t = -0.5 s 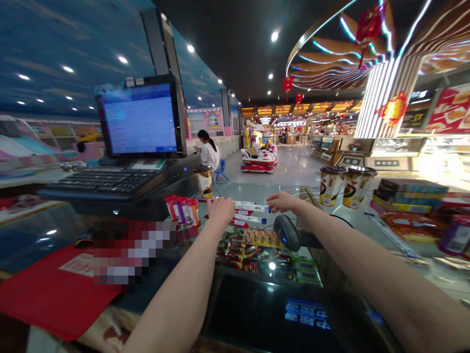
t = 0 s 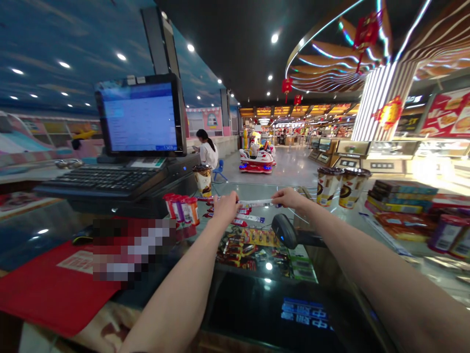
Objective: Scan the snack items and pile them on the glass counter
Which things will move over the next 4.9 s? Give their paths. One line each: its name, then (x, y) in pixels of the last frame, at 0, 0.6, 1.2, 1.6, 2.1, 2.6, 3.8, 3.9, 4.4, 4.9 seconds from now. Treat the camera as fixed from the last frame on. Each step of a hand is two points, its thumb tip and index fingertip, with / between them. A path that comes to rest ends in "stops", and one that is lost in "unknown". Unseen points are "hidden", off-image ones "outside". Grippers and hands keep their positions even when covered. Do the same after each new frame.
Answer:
black handheld barcode scanner: (294, 234) (294, 234) (294, 234) (296, 231) (304, 221) (306, 221) (312, 231) stops
long white and blue snack stick: (255, 203) (301, 204) (308, 206) (297, 205) (279, 198) (276, 200) (299, 199) (313, 202) (352, 199) (419, 207)
left hand: (240, 204)/(238, 202) (272, 203)/(272, 202) (271, 204)/(269, 202) (269, 203)/(265, 202) (253, 198)/(254, 196) (252, 199)/(251, 197) (264, 197)/(262, 195) (268, 196)/(266, 194) (282, 187)/(281, 184) (327, 183)/(315, 173)
right hand: (272, 203)/(270, 204) (311, 201)/(308, 198) (320, 207)/(315, 201) (306, 249)/(297, 227) (312, 236)/(302, 218) (314, 235)/(305, 217) (316, 207)/(313, 193) (318, 203)/(318, 187) (331, 200)/(325, 196) (375, 212)/(367, 204)

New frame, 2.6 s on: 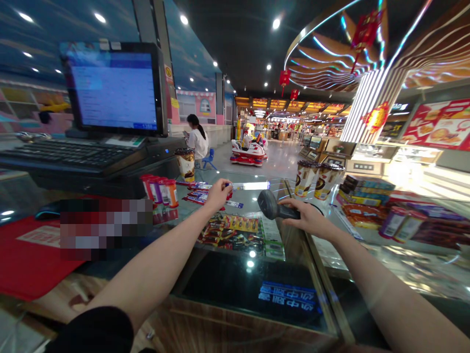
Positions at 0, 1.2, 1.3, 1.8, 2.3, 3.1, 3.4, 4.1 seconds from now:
long white and blue snack stick: (247, 185) (260, 183) (264, 184) (280, 180) (319, 186) (351, 214) stops
left hand: (231, 187)/(232, 185) (242, 185)/(241, 183) (246, 184)/(245, 182) (260, 176)/(260, 173) (301, 175)/(292, 165) (359, 224)/(356, 208) (353, 225)/(347, 201) (353, 224)/(345, 209)
right hand: (284, 222)/(279, 205) (289, 197)/(289, 184) (292, 193)/(293, 178) (302, 190)/(298, 187) (337, 202)/(333, 195) (351, 219)/(346, 214) (352, 219)/(346, 218) (345, 225)/(346, 218)

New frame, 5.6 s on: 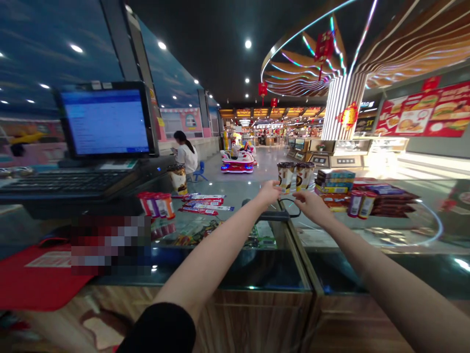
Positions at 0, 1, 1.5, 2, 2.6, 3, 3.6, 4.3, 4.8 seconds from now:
long white and blue snack stick: (217, 207) (217, 207) (213, 209) (210, 210) (221, 197) (236, 193) (247, 197) (243, 196) (236, 193)
left hand: (284, 194)/(282, 183) (222, 204)/(230, 199) (199, 206)/(204, 204) (202, 211)/(202, 206) (212, 199)/(214, 200) (228, 198)/(229, 197) (239, 201)/(240, 199) (235, 199)/(235, 197) (229, 197)/(230, 195)
right hand: (296, 201)/(292, 196) (248, 197)/(246, 198) (235, 209)/(234, 208) (232, 216)/(230, 212) (240, 200)/(241, 199) (254, 193)/(256, 191) (267, 199)/(263, 190) (267, 225)/(262, 211) (270, 220)/(263, 206)

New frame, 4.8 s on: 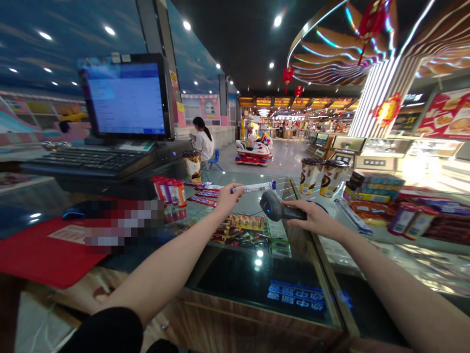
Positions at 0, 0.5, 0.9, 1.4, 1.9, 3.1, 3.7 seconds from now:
long white and blue snack stick: (253, 187) (251, 186) (250, 187) (249, 186) (250, 186) (271, 187) (299, 177)
left hand: (243, 190)/(244, 187) (239, 188)/(240, 187) (239, 189)/(240, 187) (239, 189)/(240, 187) (240, 188)/(240, 187) (259, 185)/(260, 183) (288, 170)/(277, 159)
right hand: (288, 222)/(281, 206) (289, 222)/(282, 206) (289, 224)/(281, 207) (288, 224)/(282, 206) (285, 230)/(278, 212) (296, 195)/(291, 188) (322, 192)/(318, 184)

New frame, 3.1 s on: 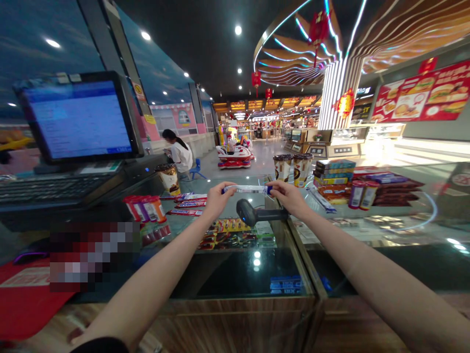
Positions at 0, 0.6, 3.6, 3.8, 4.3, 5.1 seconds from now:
long white and blue snack stick: (248, 188) (273, 175) (328, 196) (324, 197) (315, 199) (315, 199)
left hand: (235, 189)/(237, 187) (260, 170)/(250, 161) (330, 204)/(333, 197) (323, 204)/(327, 197) (308, 193)/(310, 181) (247, 189)/(248, 177)
right hand: (270, 192)/(266, 187) (292, 185)/(288, 179) (326, 194)/(322, 202) (328, 196)/(321, 199) (320, 197)/(309, 191) (276, 192)/(270, 190)

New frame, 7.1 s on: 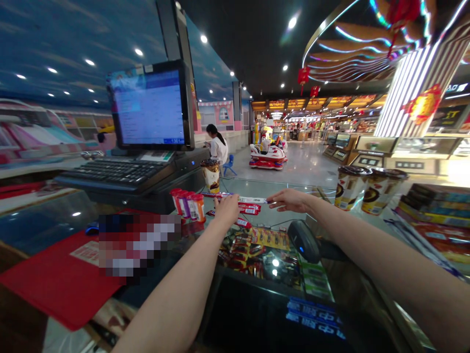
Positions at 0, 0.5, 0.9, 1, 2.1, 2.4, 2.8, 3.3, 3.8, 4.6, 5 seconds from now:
black handheld barcode scanner: (314, 244) (314, 244) (314, 244) (314, 244) (314, 244) (314, 244) (319, 240) (318, 239) (325, 234) (325, 234) (320, 240)
long white and blue snack stick: (245, 200) (257, 201) (267, 198) (272, 197) (303, 208) (298, 206) (292, 205) (286, 202) (280, 200) stops
left hand: (236, 204)/(239, 198) (240, 203)/(243, 198) (248, 198)/(249, 200) (252, 196)/(254, 197) (292, 210)/(289, 210) (288, 208)/(284, 209) (282, 206)/(279, 208) (275, 203)/(272, 204) (269, 201)/(267, 202) stops
right hand: (271, 202)/(266, 203) (285, 205)/(279, 205) (294, 202)/(288, 200) (301, 203)/(295, 200) (339, 220)/(326, 210) (345, 223)/(332, 214) (328, 253)/(318, 225) (325, 255)/(316, 231) (332, 250)/(323, 227) (332, 251)/(322, 228) (329, 258)/(318, 232)

